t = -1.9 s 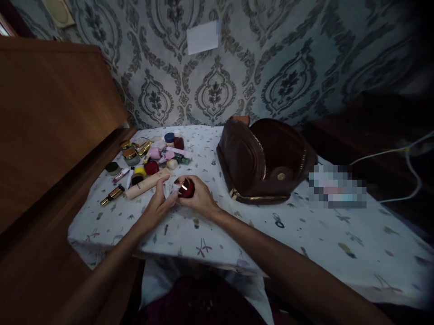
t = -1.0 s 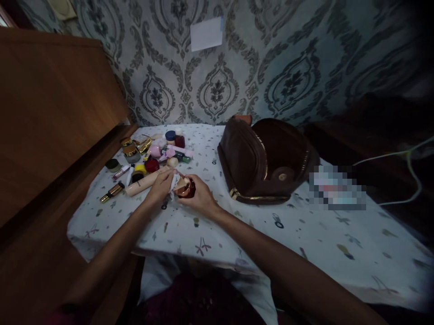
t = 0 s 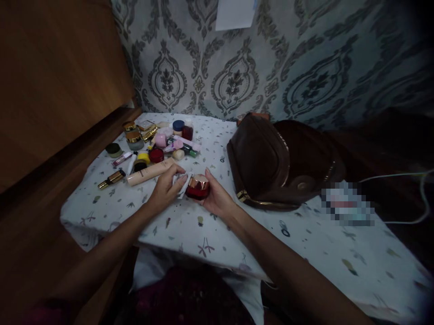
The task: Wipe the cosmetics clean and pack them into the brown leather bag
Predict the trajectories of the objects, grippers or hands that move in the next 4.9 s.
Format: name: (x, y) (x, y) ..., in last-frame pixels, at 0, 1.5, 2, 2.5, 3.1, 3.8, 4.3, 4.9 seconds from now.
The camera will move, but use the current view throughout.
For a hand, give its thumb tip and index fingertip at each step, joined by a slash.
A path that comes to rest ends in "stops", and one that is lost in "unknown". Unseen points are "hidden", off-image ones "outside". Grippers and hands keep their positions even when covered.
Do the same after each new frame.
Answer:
red cosmetic jar with metallic lid: (198, 188) (200, 181) (197, 182) (200, 179) (197, 184) (199, 181) (197, 176) (198, 186)
white wipe: (182, 185) (189, 184) (184, 183) (190, 184) (190, 181) (190, 183) (193, 187) (192, 186)
left hand: (185, 176)/(184, 176) (189, 184)/(191, 184) (185, 180)/(191, 176) (190, 186)/(194, 182) (187, 183)/(191, 179) (189, 184)/(193, 181) stops
right hand: (203, 167)/(193, 178) (203, 167)/(198, 172) (201, 170)/(193, 172) (205, 166)/(197, 171) (199, 174)/(196, 173) (202, 167)/(195, 172) (201, 170)/(199, 168) (196, 175)/(193, 175)

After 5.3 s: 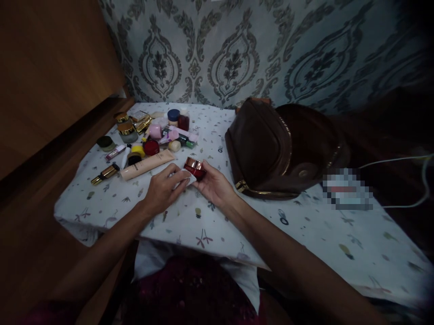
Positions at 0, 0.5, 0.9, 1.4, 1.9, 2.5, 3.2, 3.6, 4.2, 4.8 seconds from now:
white wipe: (189, 179) (186, 177) (190, 180) (188, 178) (190, 179) (189, 178) (189, 174) (192, 179) (184, 173) (177, 173)
left hand: (187, 180)/(191, 177) (185, 176)/(188, 173) (188, 181)/(191, 178) (186, 178)/(190, 174) (188, 179)/(191, 176) (189, 182)/(193, 179) (187, 177)/(190, 174) (190, 181)/(193, 179) (183, 173)/(186, 169) (179, 169)/(179, 168)
right hand: (199, 159)/(195, 161) (192, 167)/(192, 164) (201, 158)/(195, 160) (193, 168)/(192, 164) (203, 157)/(194, 158) (196, 164)/(195, 164) (197, 162)/(192, 164) (203, 157)/(196, 161) (197, 163)/(194, 163) (198, 162)/(192, 162)

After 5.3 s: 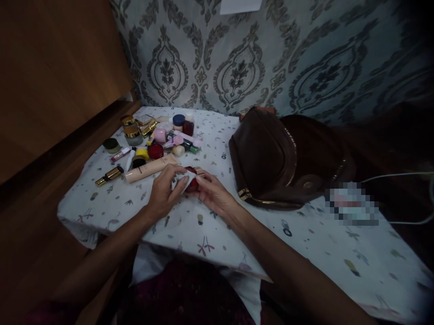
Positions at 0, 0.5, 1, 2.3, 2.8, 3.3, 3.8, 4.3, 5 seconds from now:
red cosmetic jar with metallic lid: (192, 181) (192, 180) (282, 155) hidden hidden hidden hidden hidden hidden
white wipe: (186, 180) (173, 184) hidden hidden hidden hidden hidden hidden hidden
frosted glass jar with gold lid: (134, 135) (134, 135) (134, 135) (134, 135) (134, 135) (134, 135) (134, 135) (134, 135) (125, 133)
left hand: (185, 177)/(186, 174) (181, 168)/(183, 169) (229, 174)/(231, 175) (286, 181)/(293, 168) (281, 183)/(290, 169) (212, 174)/(210, 173) (161, 154)/(155, 147) (158, 155)/(156, 146) (144, 132)/(132, 130)
right hand: (196, 177)/(192, 172) (183, 194)/(193, 160) (266, 174)/(298, 124) unknown

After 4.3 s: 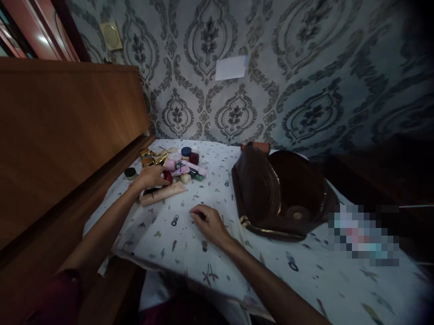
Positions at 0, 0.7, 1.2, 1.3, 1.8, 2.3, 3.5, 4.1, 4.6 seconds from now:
white wipe: hidden hidden hidden hidden (177, 191) (204, 208) (188, 207) (194, 220) (206, 213)
frosted glass jar with gold lid: (147, 162) (142, 163) (153, 157) (183, 187) (194, 212) (202, 216) (197, 212) (197, 212) (207, 215)
left hand: (168, 182)/(166, 174) (157, 163)/(148, 160) (163, 162)/(155, 156) (187, 193)/(183, 185) (182, 180)/(178, 182) (198, 216)/(205, 213) (189, 205)/(192, 208) (190, 228)/(194, 226) (206, 209)/(209, 207)
right hand: (193, 214)/(190, 216) (194, 213)/(190, 216) (194, 210)/(192, 207) (192, 213)/(197, 191) (185, 226)/(195, 193) (189, 223)/(191, 215) (188, 228)/(197, 193) (196, 230)/(197, 191) (195, 231)/(197, 190)

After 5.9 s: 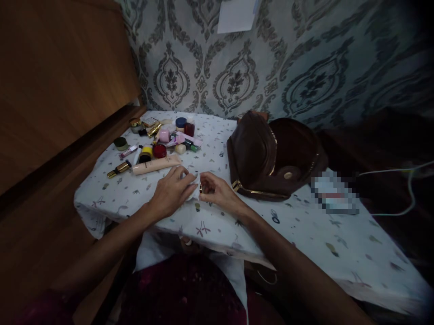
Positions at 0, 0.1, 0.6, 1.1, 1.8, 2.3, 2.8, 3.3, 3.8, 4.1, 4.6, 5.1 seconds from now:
white wipe: (195, 187) (193, 186) (184, 184) (193, 186) (189, 177) (189, 183) (180, 179) (179, 183) (172, 174) (184, 176) stops
frosted glass jar with gold lid: (201, 188) (199, 187) (193, 191) (199, 189) (195, 178) (195, 172) (195, 179) (191, 186) stops
left hand: (194, 184)/(194, 183) (195, 175)/(191, 182) (192, 173)/(182, 183) (193, 195)/(196, 178) (182, 186)/(189, 173) (179, 188)/(191, 186) (178, 180)/(185, 185) (178, 185)/(189, 174) (172, 172)/(172, 173) (189, 176)/(186, 179) (186, 177)/(187, 182) (185, 173)/(179, 183)
right hand: (195, 197)/(196, 180) (195, 200)/(196, 180) (195, 202)/(196, 181) (196, 200)/(196, 181) (196, 182)/(196, 175) (199, 170)/(196, 168) (205, 177)/(197, 170) (197, 186)/(191, 175) stops

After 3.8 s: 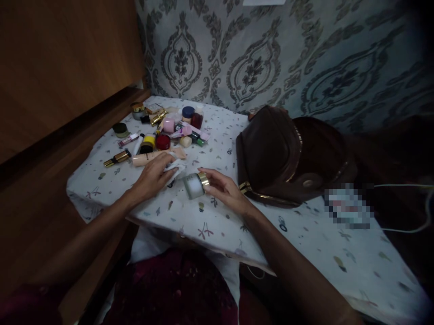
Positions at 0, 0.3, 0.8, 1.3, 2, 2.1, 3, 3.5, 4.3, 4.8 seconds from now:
white wipe: (176, 170) (191, 173) (193, 172) (189, 171) (195, 170) (196, 171) (184, 179) (184, 191) (188, 174) (188, 182)
frosted glass jar with gold lid: (196, 184) (198, 185) (198, 185) (198, 184) (202, 182) (202, 182) (199, 179) (201, 175) stops
left hand: (177, 168)/(176, 169) (196, 175)/(192, 177) (192, 175)/(193, 180) (192, 170)/(184, 180) (193, 178)/(199, 174) (192, 179)/(200, 175) (188, 172)/(188, 177) (184, 183)/(185, 189) (184, 175)/(191, 174) (181, 188)/(192, 188)
right hand: (203, 187)/(197, 171) (203, 187)/(197, 170) (204, 186)/(197, 171) (204, 185)/(197, 171) (198, 195)/(198, 168) (198, 194)/(198, 169) (196, 192)/(202, 172) (198, 188)/(204, 171) (198, 186)/(204, 171) (202, 178)/(205, 170)

